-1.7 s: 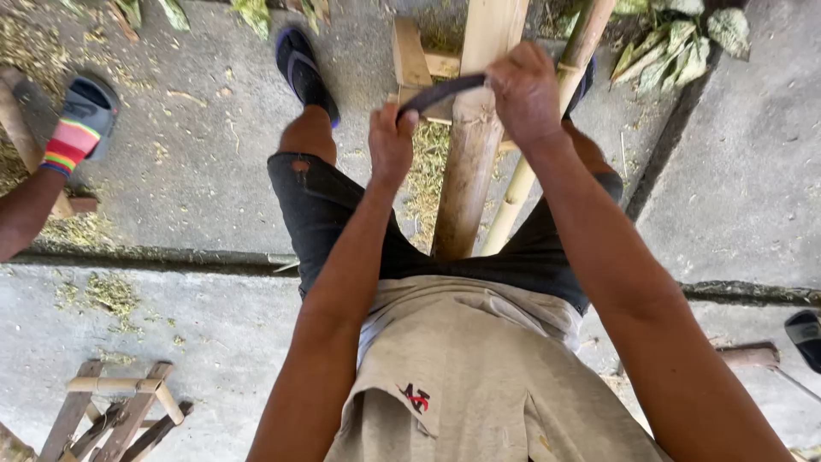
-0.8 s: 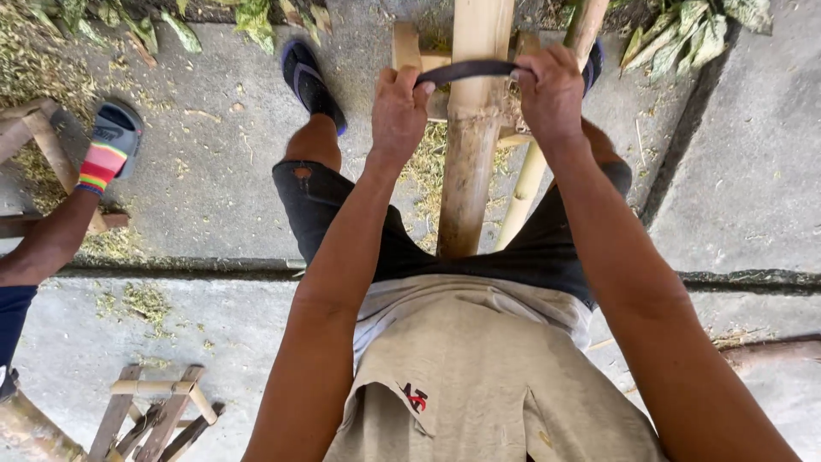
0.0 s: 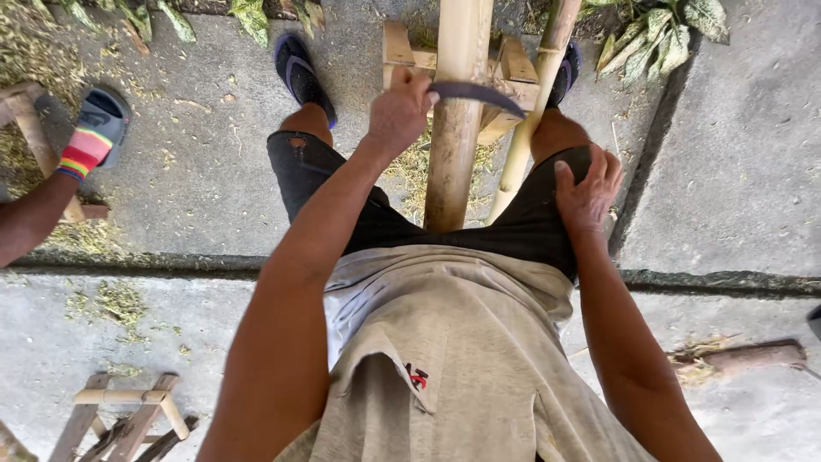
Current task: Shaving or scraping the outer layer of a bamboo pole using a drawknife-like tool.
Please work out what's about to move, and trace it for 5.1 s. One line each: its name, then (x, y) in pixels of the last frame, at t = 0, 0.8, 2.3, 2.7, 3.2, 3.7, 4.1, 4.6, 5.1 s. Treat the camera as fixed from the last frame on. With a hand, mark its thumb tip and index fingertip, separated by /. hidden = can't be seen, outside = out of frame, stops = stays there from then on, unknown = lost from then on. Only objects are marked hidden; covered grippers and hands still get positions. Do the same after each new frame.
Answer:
curved dark metal blade: (472, 91) (489, 108) outside outside outside outside outside outside outside
left hand: (431, 80)/(420, 81) (460, 117)/(464, 112) outside outside outside outside outside outside outside
right hand: (556, 161)/(595, 143) (532, 80)/(515, 101) outside outside outside outside outside outside outside

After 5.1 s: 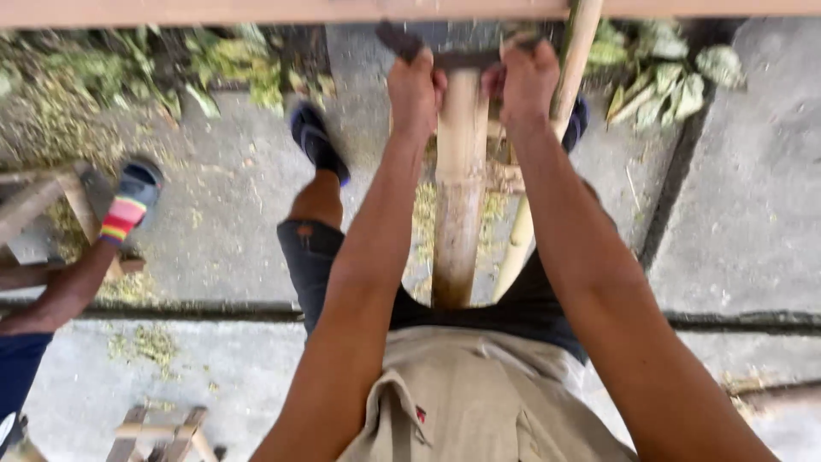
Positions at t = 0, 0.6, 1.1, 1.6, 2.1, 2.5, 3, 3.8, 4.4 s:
curved dark metal blade: (463, 59) (461, 47) (459, 100) (467, 205) (488, 237) (459, 192) (460, 175) (451, 141) (421, 122)
left hand: (427, 56)/(434, 66) (430, 59)/(432, 59) (429, 99)/(432, 103) (437, 204)/(435, 218) (449, 236)/(455, 220) (415, 192)/(417, 185) (420, 149)/(421, 148) (406, 139)/(409, 137) (390, 152)/(390, 142)
right hand: (507, 66)/(510, 58) (506, 66)/(511, 62) (499, 92)/(499, 95) (507, 191)/(508, 189) (538, 219)/(536, 212) (588, 236)/(617, 221) (590, 222)/(622, 212) (588, 221)/(616, 213) (536, 218)/(558, 199)

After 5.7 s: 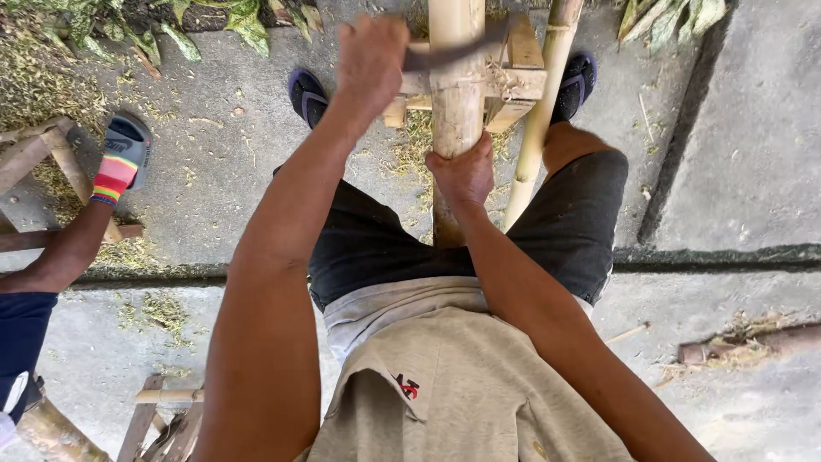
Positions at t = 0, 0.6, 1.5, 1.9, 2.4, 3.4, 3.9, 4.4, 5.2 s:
curved dark metal blade: (449, 55) (446, 39) (454, 47) (416, 44) (451, 50) (445, 48) (464, 70) (456, 64) (454, 81)
thick scraped bamboo pole: (458, 85) (458, 91) (453, 85) (455, 85) (451, 86) (455, 90) (465, 105) stops
left hand: (401, 68)/(398, 61) (422, 72)/(418, 78) (416, 58)/(415, 61) (421, 62)/(419, 59) (414, 61)/(410, 67) (425, 77)/(421, 81) (431, 89)/(422, 97) (433, 86)/(423, 79) (429, 95)/(420, 96)
right hand: (429, 158)/(484, 133) (429, 160)/(490, 134) (428, 219)/(475, 195) (429, 220)/(472, 198) (429, 220)/(475, 193) (430, 216)/(471, 191) (504, 91)/(515, 88) (483, 69)/(494, 50) (479, 77)/(500, 68)

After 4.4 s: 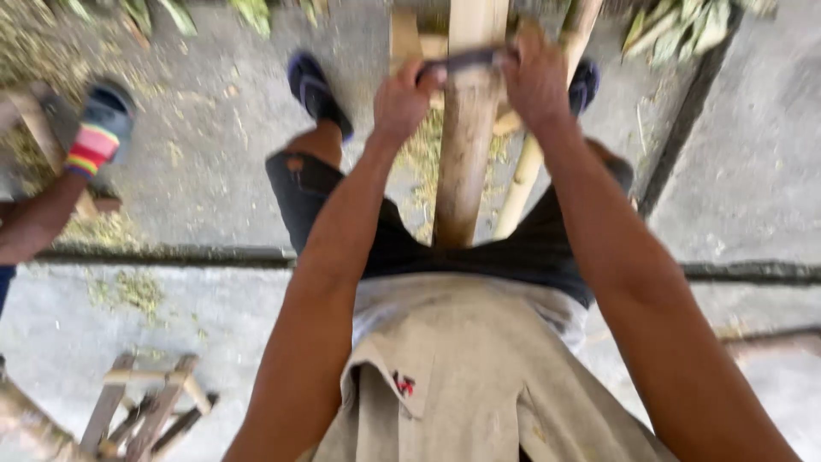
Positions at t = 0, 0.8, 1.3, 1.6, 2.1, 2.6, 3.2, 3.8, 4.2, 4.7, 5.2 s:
curved dark metal blade: (467, 59) (464, 76) (471, 69) (474, 94) (482, 90) (482, 93) (477, 98) (476, 82) (456, 70) (449, 72) (456, 94)
left hand: (442, 80)/(431, 71) (438, 88)/(427, 89) (446, 83)/(430, 87) (449, 88)/(438, 71) (463, 88)/(444, 90) (464, 88)/(446, 89) (454, 92)/(436, 84) (450, 95)/(437, 81) (434, 92)/(418, 96) (428, 89)/(422, 92) (428, 103)/(421, 104)
right hand: (494, 66)/(507, 48) (488, 74)/(510, 67) (501, 64)/(521, 58) (508, 74)/(527, 64) (511, 84)/(521, 83) (515, 83)/(522, 87) (514, 88)/(524, 77) (508, 82)/(520, 87) (483, 69)/(504, 57) (476, 65)/(500, 27) (489, 62)/(507, 26)

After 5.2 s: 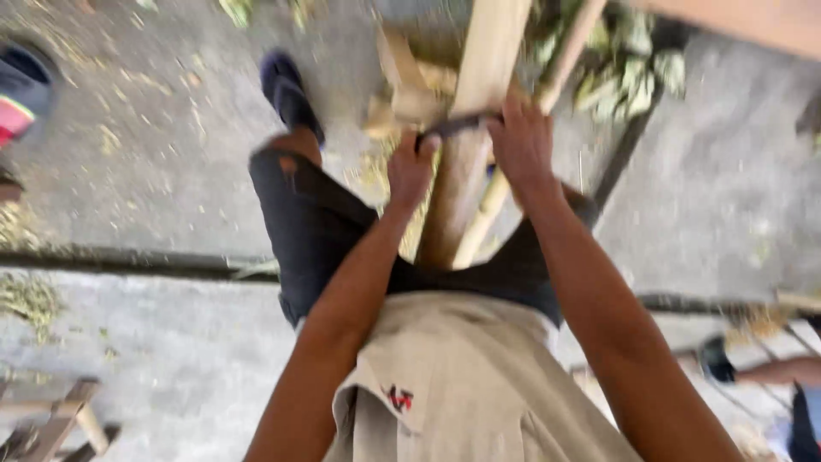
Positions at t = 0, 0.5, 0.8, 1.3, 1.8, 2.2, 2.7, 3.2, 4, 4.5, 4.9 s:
curved dark metal blade: (457, 123) (454, 103) (459, 102) (458, 107) (466, 93) (468, 114) (472, 117) (494, 98) (492, 95) (473, 138) (494, 135)
left hand: (429, 127)/(420, 127) (434, 123)/(425, 131) (435, 114)/(422, 125) (435, 118)/(423, 125) (440, 108)/(424, 111) (444, 118)/(430, 117) (448, 124)/(432, 119) (465, 107)/(446, 105) (467, 99)/(448, 95) (452, 151)/(432, 147) (455, 158)/(455, 147)
right hand: (491, 100)/(511, 73) (485, 104)/(502, 100) (496, 96)/(499, 101) (500, 102)/(507, 97) (502, 97)/(512, 89) (506, 109)/(513, 115) (505, 123)/(514, 120) (521, 110)/(528, 112) (517, 108)/(522, 110) (505, 140)/(510, 138) (538, 134)/(550, 132)

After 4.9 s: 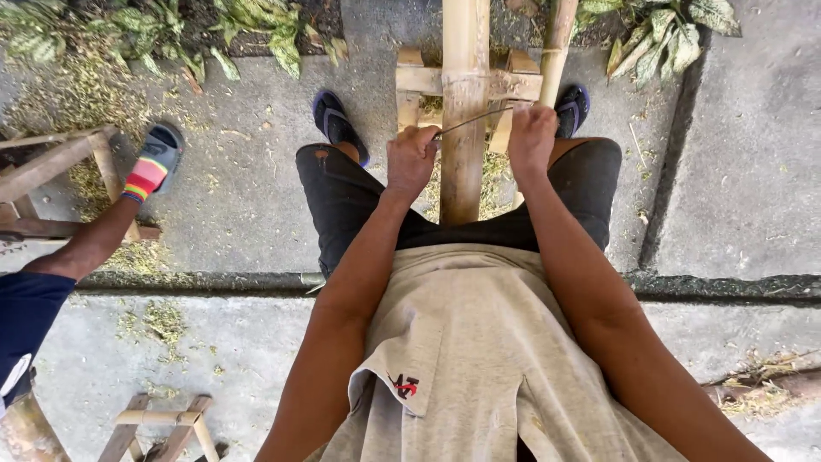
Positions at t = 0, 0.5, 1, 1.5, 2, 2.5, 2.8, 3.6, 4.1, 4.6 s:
curved dark metal blade: (472, 119) (466, 143) (468, 128) (464, 102) (460, 100) (463, 102) (462, 107) stops
left hand: (440, 148)/(438, 138) (416, 146)/(391, 109) (432, 116)/(429, 121) (436, 93)/(419, 93) (432, 78)/(416, 82) (433, 81)/(418, 82) (433, 84)/(420, 79) (430, 93)/(418, 97) (429, 84)/(422, 85) (432, 94)/(426, 93)
right hand: (515, 109)/(528, 105) (512, 126)/(510, 132) (515, 109)/(513, 114) (499, 91)/(499, 98) (501, 85)/(497, 96) (505, 85)/(503, 90) (504, 85)/(495, 93) (502, 97)/(493, 109) (500, 94)/(498, 84) (504, 86)/(506, 91)

